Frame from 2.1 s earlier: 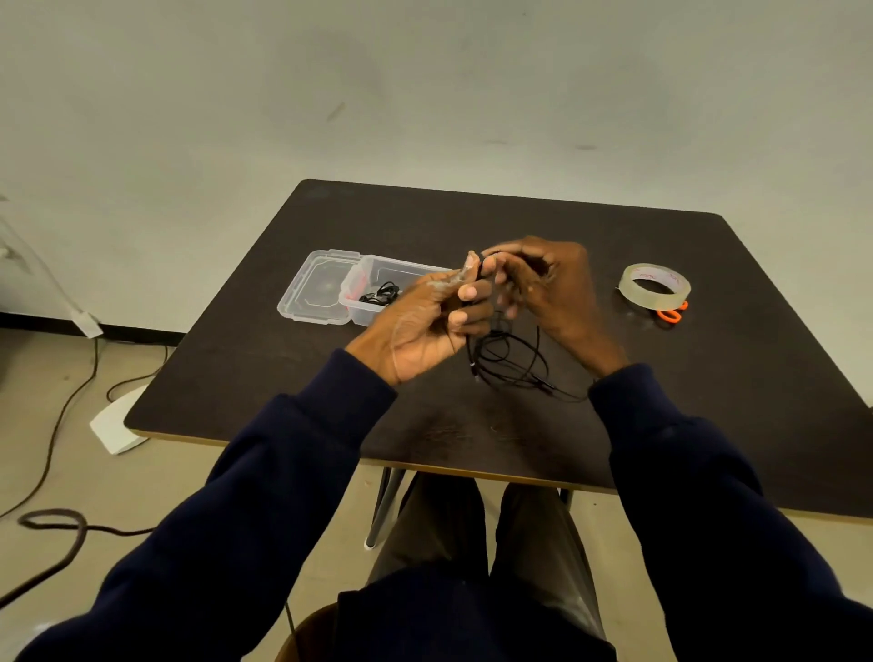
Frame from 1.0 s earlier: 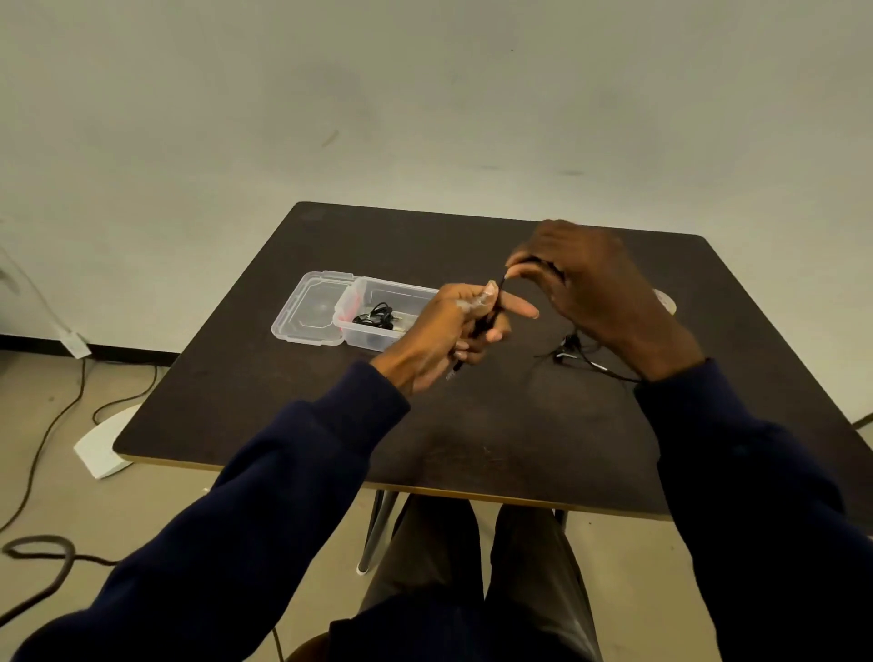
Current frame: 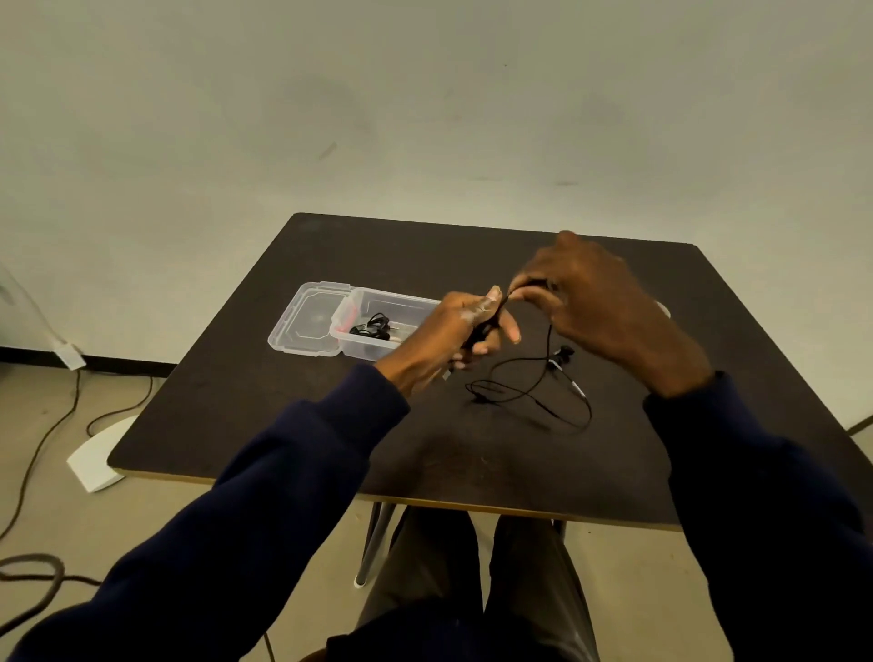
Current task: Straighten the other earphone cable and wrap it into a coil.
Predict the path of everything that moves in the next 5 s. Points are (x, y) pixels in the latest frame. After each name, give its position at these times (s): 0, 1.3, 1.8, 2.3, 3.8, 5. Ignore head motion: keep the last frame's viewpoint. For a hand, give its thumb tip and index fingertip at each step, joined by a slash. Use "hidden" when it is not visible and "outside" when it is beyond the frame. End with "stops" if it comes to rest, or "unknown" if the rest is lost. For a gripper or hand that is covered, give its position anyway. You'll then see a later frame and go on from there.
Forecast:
black wired earphones: (502, 344) (486, 307) (477, 328) (489, 326) (481, 302) (499, 357)
left hand: (495, 290)/(513, 340) (492, 270)/(544, 290) (487, 271)/(509, 276) (504, 283)/(522, 326) (465, 253)/(497, 272) (513, 292)/(552, 360)
right hand: (517, 294)/(510, 294) (514, 270)/(496, 283) (492, 339)/(488, 335) (520, 281)/(512, 280) (486, 362)/(472, 366) (514, 342)/(496, 325)

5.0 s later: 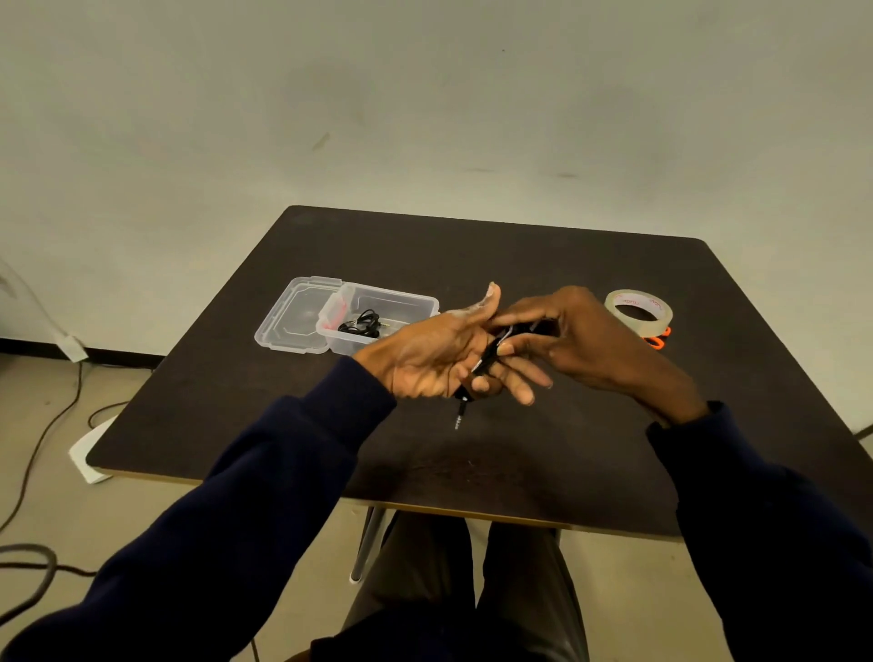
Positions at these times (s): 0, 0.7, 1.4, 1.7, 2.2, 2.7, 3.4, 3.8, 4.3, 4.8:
black wired earphones: (486, 358) (482, 344) (481, 381) (479, 386) (468, 380) (490, 375) (467, 393) stops
left hand: (502, 289)/(541, 362) (499, 366)/(501, 361) (477, 397)/(511, 380) (468, 407)/(506, 383) (462, 336)/(484, 369) (471, 374)/(476, 367) (452, 366)/(461, 384) (456, 362)/(468, 380) (457, 360)/(467, 381) (463, 370)/(480, 385)
right hand: (501, 342)/(484, 324) (495, 337)/(489, 326) (510, 360)/(495, 355) (506, 364)/(491, 361) (495, 366)/(483, 359) (498, 348)/(490, 345) (490, 376)/(481, 375) (498, 365)/(479, 362) (489, 371)/(480, 362) (492, 373)/(483, 367)

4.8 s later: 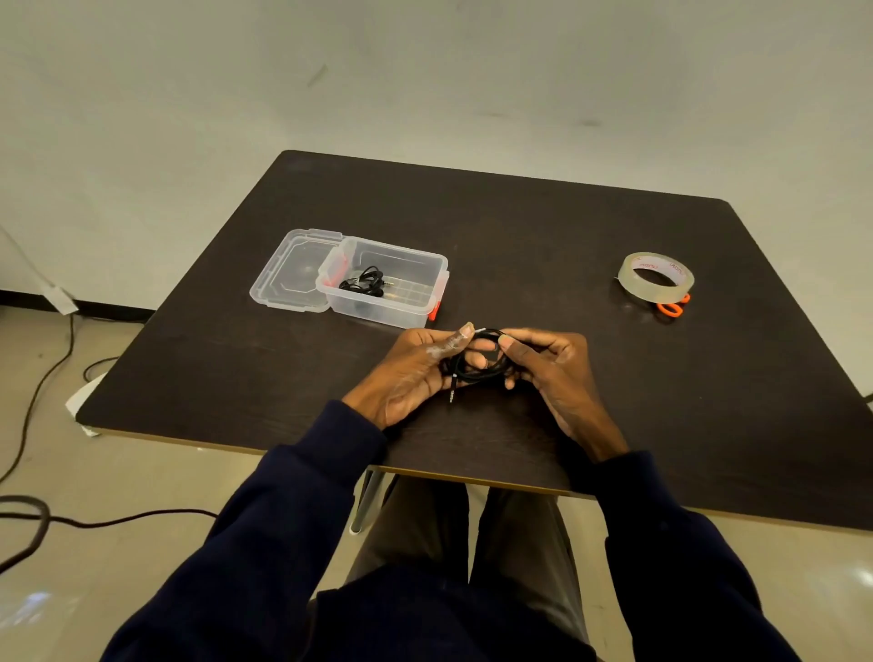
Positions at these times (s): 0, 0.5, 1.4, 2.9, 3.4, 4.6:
black wired earphones: (477, 358) (493, 362) (478, 356) (472, 379) (463, 390) (475, 396)
left hand: (474, 333)/(491, 349) (482, 346)/(489, 353) (476, 325)/(482, 335) (463, 358)/(469, 365) (460, 361)/(466, 371) (483, 361)/(479, 397)
right hand: (505, 338)/(495, 331) (524, 335)/(503, 333) (485, 339)/(473, 330) (466, 387)/(473, 336) (485, 367)/(483, 342) (541, 373)/(526, 352)

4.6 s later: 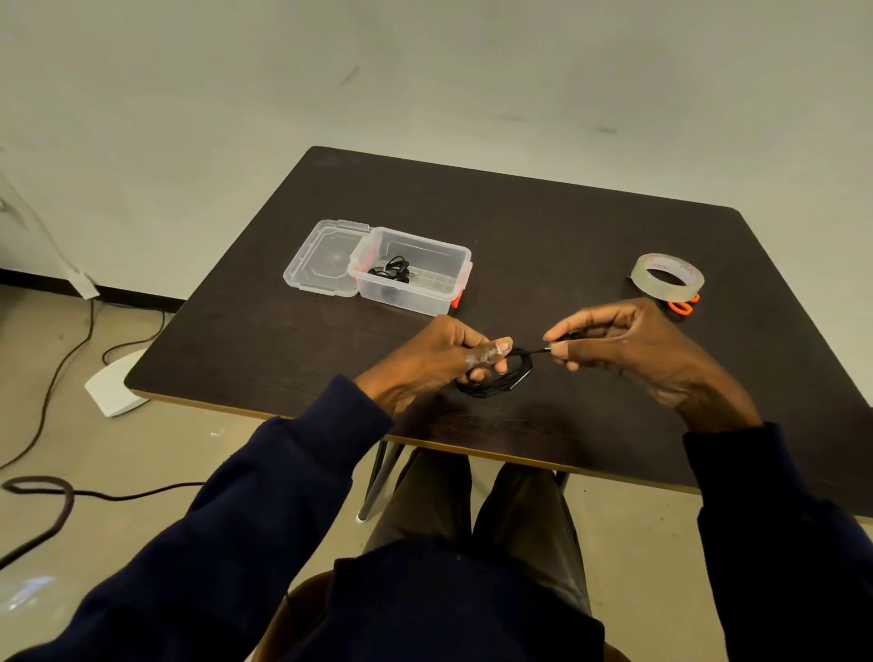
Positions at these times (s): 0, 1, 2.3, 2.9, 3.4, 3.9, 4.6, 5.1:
left hand: (507, 341)/(503, 374) (492, 331)/(491, 366) (491, 341)/(487, 375) (489, 325)/(486, 369) (492, 328)/(493, 363) (492, 330)/(482, 367) (485, 329)/(481, 360) (494, 342)/(509, 372)
right hand: (564, 351)/(548, 334) (499, 354)/(498, 348) (509, 371)/(506, 356) (509, 370)/(511, 351) (516, 363)/(516, 346) (513, 375)/(505, 349) (525, 345)/(529, 320) (514, 341)/(502, 329)

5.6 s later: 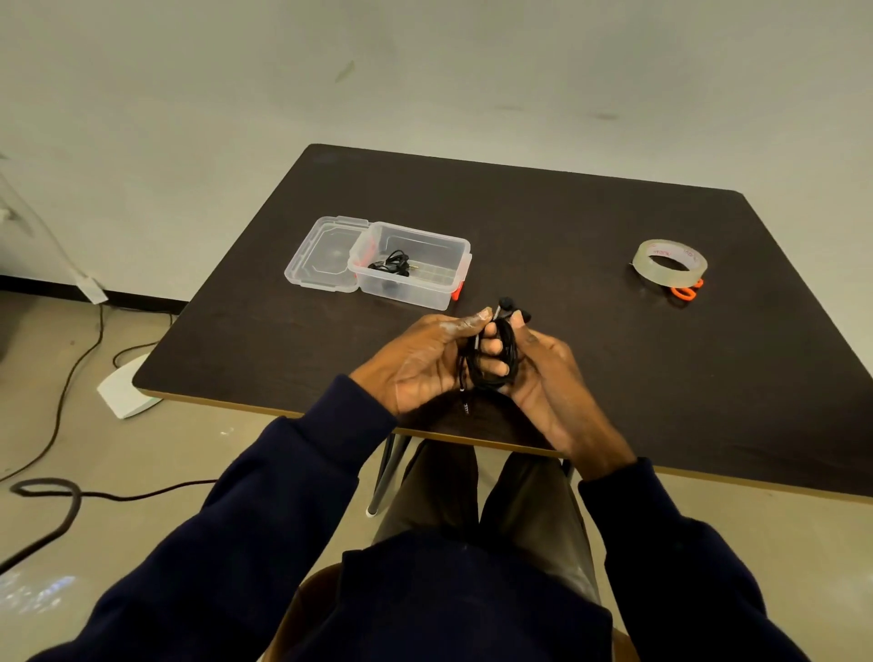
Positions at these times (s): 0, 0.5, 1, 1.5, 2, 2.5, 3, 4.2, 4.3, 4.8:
black wired earphones: (488, 354) (495, 349) (481, 315) (478, 307) (482, 308) (486, 315) (490, 306) (498, 304) (499, 314) (499, 327)
left hand: (492, 317)/(501, 334) (492, 314)/(497, 338) (459, 303)/(469, 304) (455, 304)/(462, 302) (461, 300)/(474, 307) (466, 311)/(479, 313) (470, 311)/(481, 307) (478, 307)/(487, 304) (475, 305)/(489, 307) (485, 311)/(497, 316)
right hand: (508, 321)/(477, 332) (517, 322)/(482, 335) (506, 340)/(472, 355) (510, 351)/(509, 343) (512, 338)/(511, 327) (505, 326)/(501, 308) (501, 349)/(510, 317) (547, 349)/(547, 332) (539, 347)/(543, 335) (525, 345)/(524, 344)

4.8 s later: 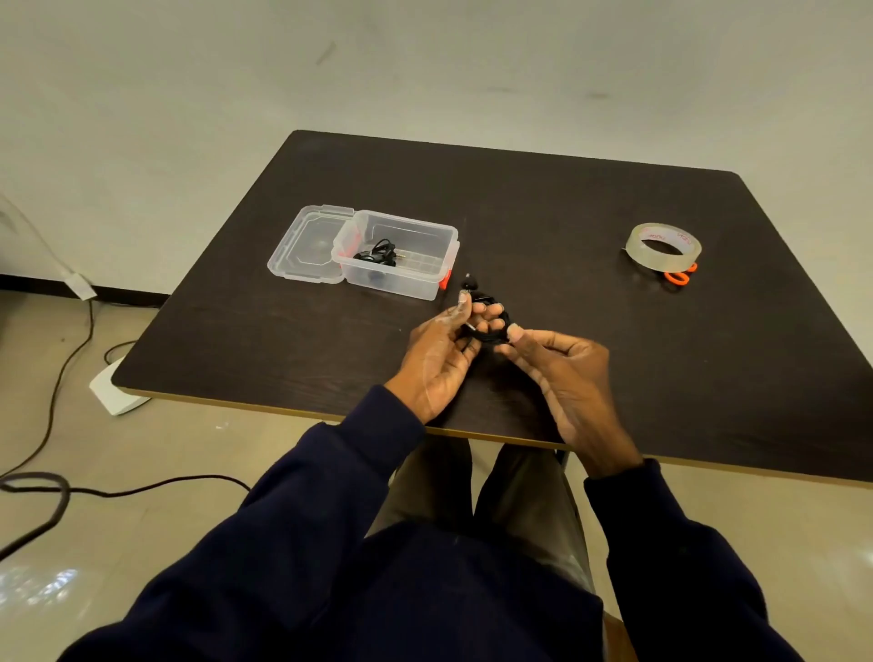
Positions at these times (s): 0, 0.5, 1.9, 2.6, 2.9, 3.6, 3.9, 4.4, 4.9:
black wired earphones: (487, 317) (498, 317) (504, 334) (509, 327) (505, 328) (511, 317) (509, 333) stops
left hand: (472, 301)/(485, 306) (483, 322)/(484, 301) (488, 323)/(486, 318) (476, 318)/(486, 309) (483, 326)/(488, 306) (494, 316)/(496, 308) (494, 325)/(490, 322) (497, 321)/(493, 303) (503, 327)/(506, 317)
right hand: (513, 335)/(512, 333) (522, 330)/(530, 325) (529, 332)/(530, 327) (540, 340)/(544, 314) (524, 347)/(524, 327) (536, 306)/(529, 302) (524, 316)/(520, 313) (533, 315)/(535, 313) (544, 333)/(535, 323)

